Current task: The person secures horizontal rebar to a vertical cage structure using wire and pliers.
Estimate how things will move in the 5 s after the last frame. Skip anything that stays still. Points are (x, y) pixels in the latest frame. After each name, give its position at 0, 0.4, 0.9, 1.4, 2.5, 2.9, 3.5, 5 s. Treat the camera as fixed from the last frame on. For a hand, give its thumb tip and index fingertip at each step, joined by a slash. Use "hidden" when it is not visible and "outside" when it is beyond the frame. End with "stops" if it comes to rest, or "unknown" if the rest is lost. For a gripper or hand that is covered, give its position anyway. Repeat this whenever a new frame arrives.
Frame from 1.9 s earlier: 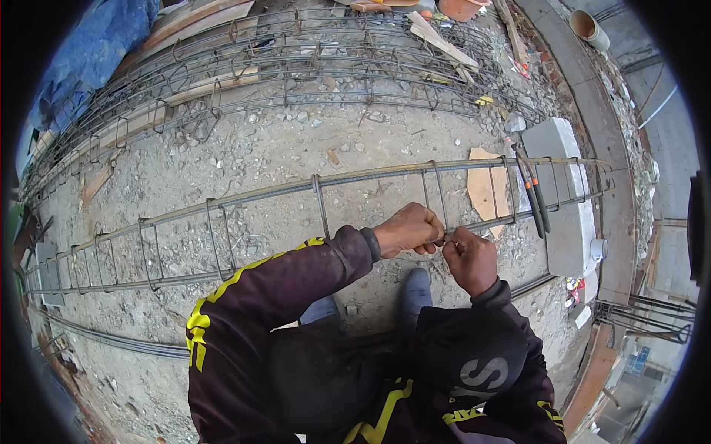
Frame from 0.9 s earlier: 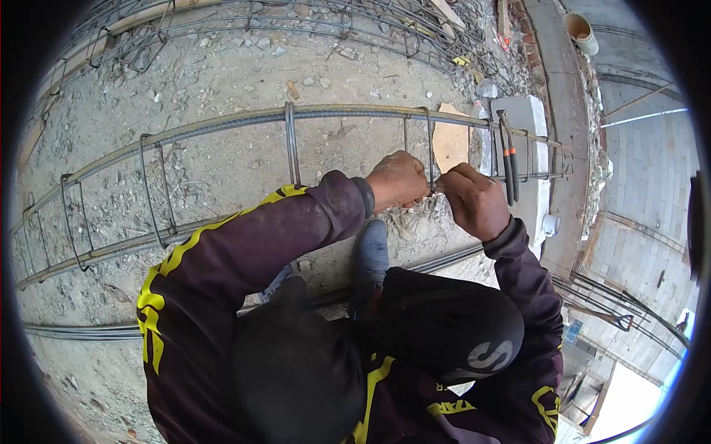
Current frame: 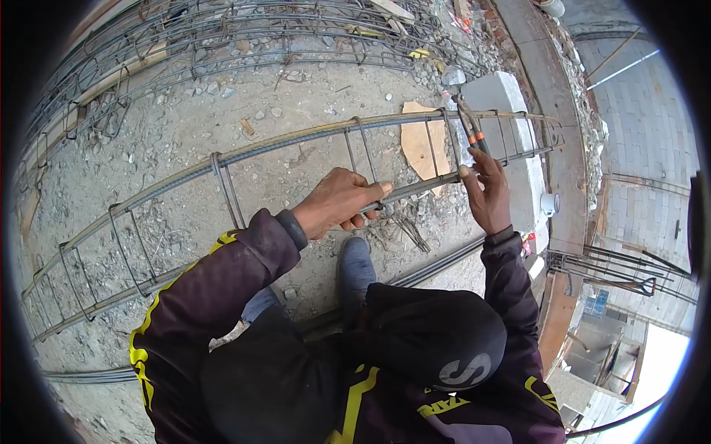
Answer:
pliers with orange and black handles: (475, 135) (486, 140) (432, 210) (430, 201) (425, 175) (421, 242) (417, 243) (413, 219)
bundle of thin tie wire: (409, 230) (409, 230) (409, 230) (409, 230) (406, 229) (403, 230) (392, 232) hidden
left hand: (387, 191)/(370, 207) (384, 176)/(372, 204) (381, 170)/(370, 203) (378, 170)/(370, 198) (380, 169)/(366, 206) (382, 173)/(367, 205) (380, 192)/(360, 201) (452, 252)/(454, 241)
right hand: (463, 168)/(474, 150) (485, 162)/(490, 157) (486, 230)/(457, 195) (508, 219)/(450, 175) (470, 146)/(464, 134) (429, 275)/(437, 278) (421, 268)/(429, 271) (475, 264)/(480, 253)

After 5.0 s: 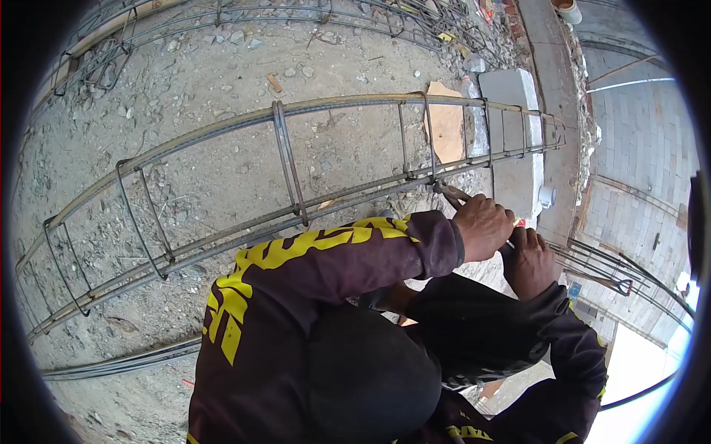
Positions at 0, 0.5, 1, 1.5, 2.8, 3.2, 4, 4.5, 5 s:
pliers with orange and black handles: (461, 200) (458, 208) (456, 208) (461, 209) (492, 155) (489, 136) stops
bundle of thin tie wire: hidden (471, 185) (464, 184) (457, 182) (368, 189) (396, 169) (427, 164) (433, 142) (405, 141)
left hand: (493, 233)/(495, 223) (491, 245)/(489, 242) (493, 245)/(513, 230) (495, 248)/(520, 220) (440, 150)/(433, 140) (471, 122)/(465, 128) (483, 126)/(471, 125) (467, 107)/(457, 113) (468, 99)/(454, 108)
right hand: (509, 246)/(514, 236) (484, 269)/(496, 263) (480, 292)/(488, 291) (493, 286)/(494, 274) (503, 195)/(504, 171) (485, 207)/(506, 174) (493, 168)/(512, 151) (487, 144)/(493, 118) (472, 167)/(461, 148)

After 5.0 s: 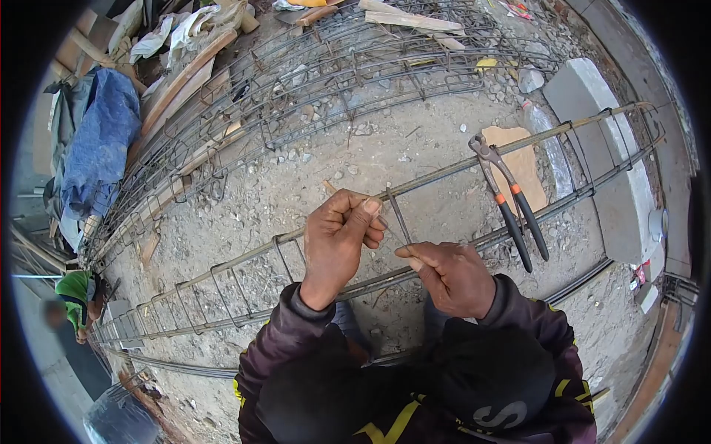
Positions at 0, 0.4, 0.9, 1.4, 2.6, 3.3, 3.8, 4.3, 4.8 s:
bundle of thin tie wire: (394, 235) (396, 222) (387, 202) (397, 208) (389, 180) (403, 165) (433, 192) (407, 192) (406, 194)
left hand: (374, 200)/(377, 210) (374, 204)/(364, 203) (375, 190)/(378, 194) (382, 192)/(390, 185) (382, 195)/(385, 189) (388, 188)/(386, 188) (390, 189)/(391, 185) stops
right hand: (415, 265)/(403, 247) (430, 250)/(416, 233) (403, 231)/(404, 216) (392, 242)/(394, 226) (400, 169)/(395, 164) (415, 163)/(397, 155) (430, 180)/(443, 171) (440, 214)/(432, 197) (438, 212)/(421, 187)

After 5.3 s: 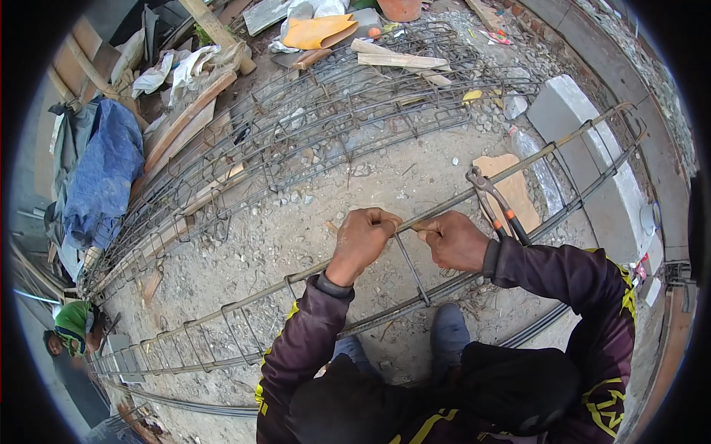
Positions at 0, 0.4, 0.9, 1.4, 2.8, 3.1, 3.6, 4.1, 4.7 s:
pliers with orange and black handles: (498, 211) (498, 211) (498, 211) (498, 211) (489, 220) (517, 190) (415, 172) (362, 185) (400, 193)
bundle of thin tie wire: (407, 226) (399, 235) (400, 234) (397, 210) (391, 200) (391, 200) (391, 200) (391, 200) (387, 163)
left hand: (391, 223)/(393, 224) (392, 225)/(395, 227) (392, 223)/(392, 213) (404, 249)/(361, 206) (392, 257)/(365, 212) (377, 277)/(365, 271) (401, 236)/(401, 235) (398, 237)/(397, 232) (397, 241)/(399, 234)
right hand: (427, 236)/(421, 234) (425, 253)/(418, 247) (423, 243)/(415, 247) (406, 202)/(406, 196) (504, 264)/(515, 211) (533, 221)/(524, 209) (467, 133)/(415, 140) (388, 127)/(363, 143) (416, 179)/(412, 176)

